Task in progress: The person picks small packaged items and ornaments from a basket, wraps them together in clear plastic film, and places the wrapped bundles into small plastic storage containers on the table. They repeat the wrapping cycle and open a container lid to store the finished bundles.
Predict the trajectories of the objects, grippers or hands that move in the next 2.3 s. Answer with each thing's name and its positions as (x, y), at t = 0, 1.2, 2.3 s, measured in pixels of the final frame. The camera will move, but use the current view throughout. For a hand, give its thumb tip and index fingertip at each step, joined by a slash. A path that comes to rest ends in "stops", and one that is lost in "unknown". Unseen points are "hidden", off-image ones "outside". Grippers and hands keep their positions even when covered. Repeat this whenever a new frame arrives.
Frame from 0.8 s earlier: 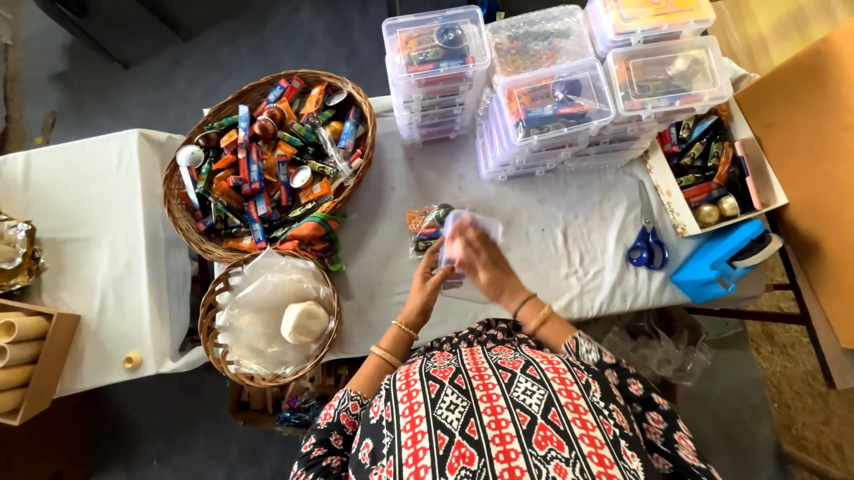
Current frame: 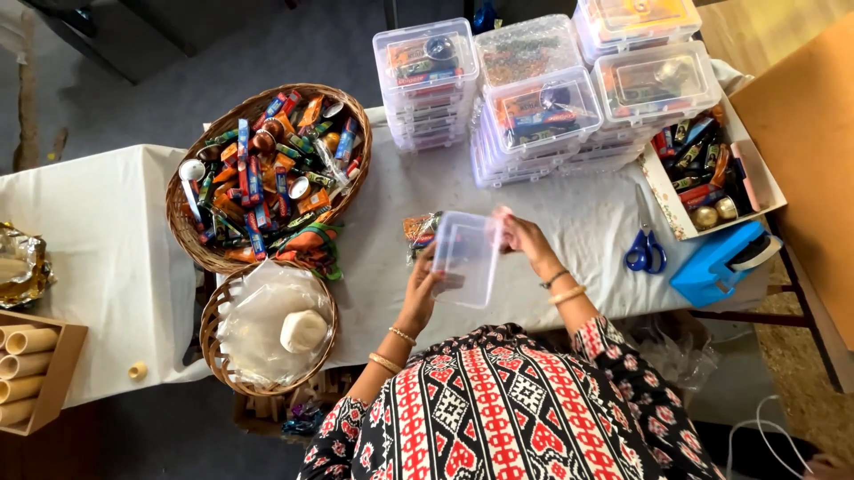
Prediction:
clear plastic hinged container: (466, 259) (480, 281) (456, 272)
pink cloth: (503, 227) (555, 255) (547, 253)
left hand: (447, 275)/(443, 243) (476, 316)/(460, 269) (423, 289)/(413, 284)
right hand: (504, 220)/(494, 226) (506, 279)/(515, 270) (535, 265)/(535, 252)

